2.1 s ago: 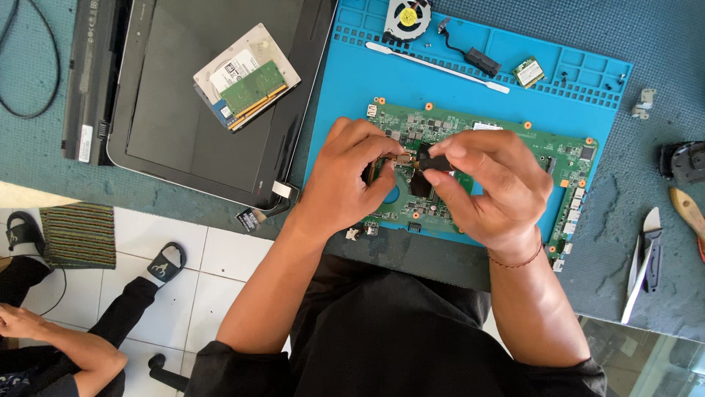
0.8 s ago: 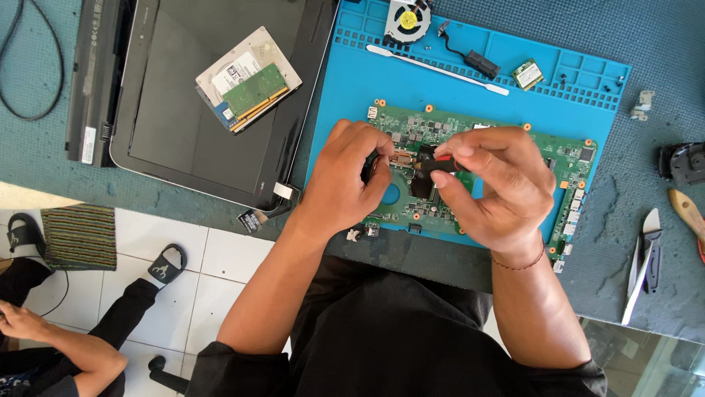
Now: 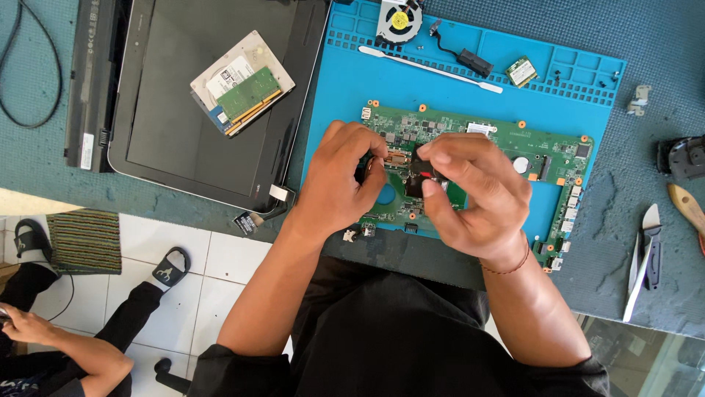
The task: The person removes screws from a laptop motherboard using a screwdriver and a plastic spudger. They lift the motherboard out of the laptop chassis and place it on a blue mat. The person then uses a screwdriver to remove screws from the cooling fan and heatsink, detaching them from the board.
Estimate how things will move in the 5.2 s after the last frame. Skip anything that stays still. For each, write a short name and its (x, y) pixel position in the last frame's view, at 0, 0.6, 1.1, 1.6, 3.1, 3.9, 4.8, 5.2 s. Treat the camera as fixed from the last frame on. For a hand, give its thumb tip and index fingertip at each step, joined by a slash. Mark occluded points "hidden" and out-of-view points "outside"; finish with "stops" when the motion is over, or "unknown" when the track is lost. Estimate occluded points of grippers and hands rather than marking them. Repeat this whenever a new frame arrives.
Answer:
black and red screwdriver: (425, 169) (433, 163) (435, 162) (434, 166) (442, 162) (479, 135) (488, 133) (504, 145)
left hand: (377, 159)/(384, 161) (367, 153)/(385, 159) (365, 152)/(385, 156) (363, 152)/(384, 155) (379, 159)/(388, 159) (398, 173)/(396, 165) (398, 176)/(397, 164) (409, 143)/(410, 143)
right hand: (429, 175)/(433, 158) (440, 170)/(446, 147) (441, 166)/(451, 144) (434, 172)/(450, 151) (437, 166)/(462, 144) (493, 137)/(540, 91) (506, 134)/(550, 86) (522, 133)/(555, 87)

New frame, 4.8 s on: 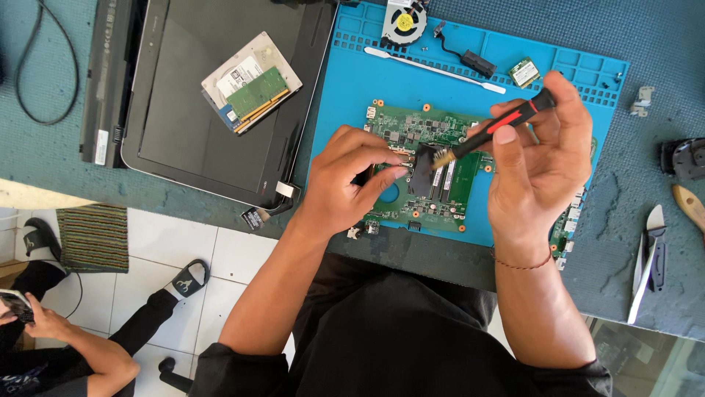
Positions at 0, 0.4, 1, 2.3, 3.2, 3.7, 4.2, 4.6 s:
black and red screwdriver: (490, 130) (506, 141) (525, 132) (484, 118) (457, 131) (439, 145) (432, 148) (438, 147)
left hand: (402, 173)/(401, 161) (412, 141)/(413, 142) (400, 57)/(409, 78) (380, 133)/(403, 132) (376, 155)/(392, 157) (374, 150)/(394, 153) (377, 151)/(395, 155) (386, 147)/(380, 154)
right hand: (508, 131)/(551, 84) (524, 130)/(557, 85) (540, 121)/(578, 77) (490, 121)/(545, 86) (452, 134)/(489, 104) (436, 154)/(455, 127) (425, 161)/(449, 134) (434, 153)/(459, 121)

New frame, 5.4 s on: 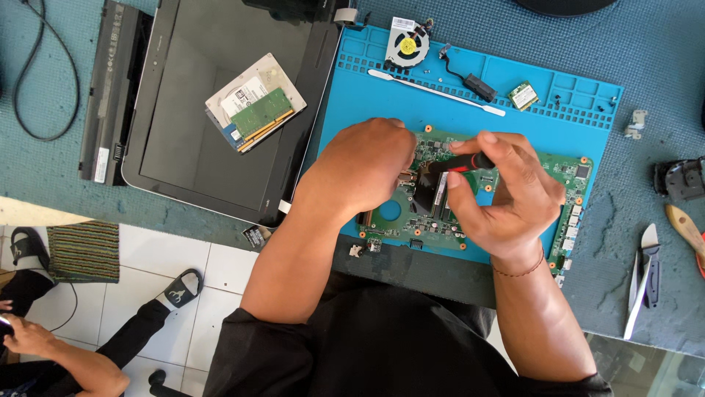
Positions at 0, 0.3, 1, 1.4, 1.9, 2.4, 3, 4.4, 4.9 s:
left hand: (385, 168)/(383, 174) (386, 170)/(392, 174) (386, 164)/(391, 175) (388, 164)/(389, 175) (392, 165)/(388, 177) (391, 171)/(390, 175) (395, 175)/(393, 173) stops
right hand: (442, 169)/(478, 135) (446, 169)/(479, 133) (439, 173)/(476, 137) (451, 167)/(478, 133) (445, 171)/(479, 137) (457, 168)/(479, 135) (452, 172)/(476, 139) (465, 170)/(478, 140) (446, 172)/(477, 141)

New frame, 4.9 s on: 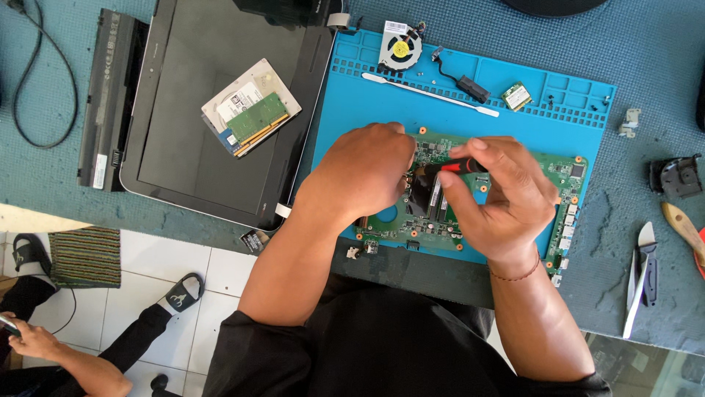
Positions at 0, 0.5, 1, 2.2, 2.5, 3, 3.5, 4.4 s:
black and red screwdriver: (452, 167) (450, 169) (469, 160) (573, 122) (579, 125) (566, 128) (439, 167) (422, 166)
left hand: (393, 180)/(392, 173) (394, 179)/(393, 173) (394, 177)/(395, 166) (470, 117)/(473, 121) (425, 85)/(422, 108) (404, 100)/(427, 94) (361, 167)/(366, 147) (350, 165)/(360, 123)
right hand: (440, 174)/(471, 143) (444, 173)/(472, 145) (473, 162)/(529, 124) (617, 123)/(664, 102) (620, 123)/(673, 106) (605, 126)/(678, 104) (447, 178)/(485, 143) (411, 166)/(453, 139)

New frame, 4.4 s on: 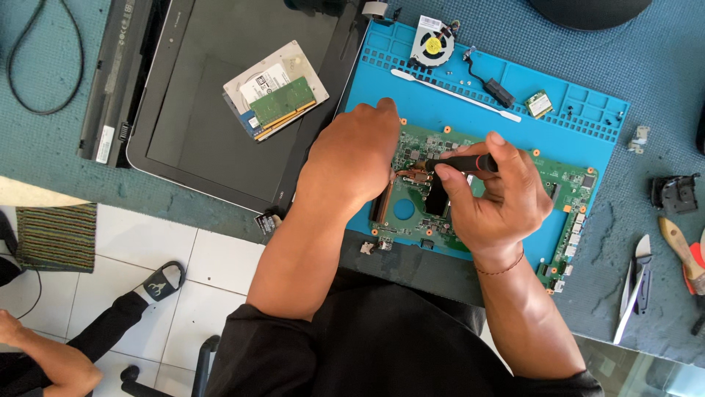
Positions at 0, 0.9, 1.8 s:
left hand: (371, 159)/(383, 117) (393, 175)/(380, 132) (392, 175)/(390, 167)
right hand: (443, 163)/(496, 139) (448, 170)/(482, 136) (441, 175)/(470, 147)

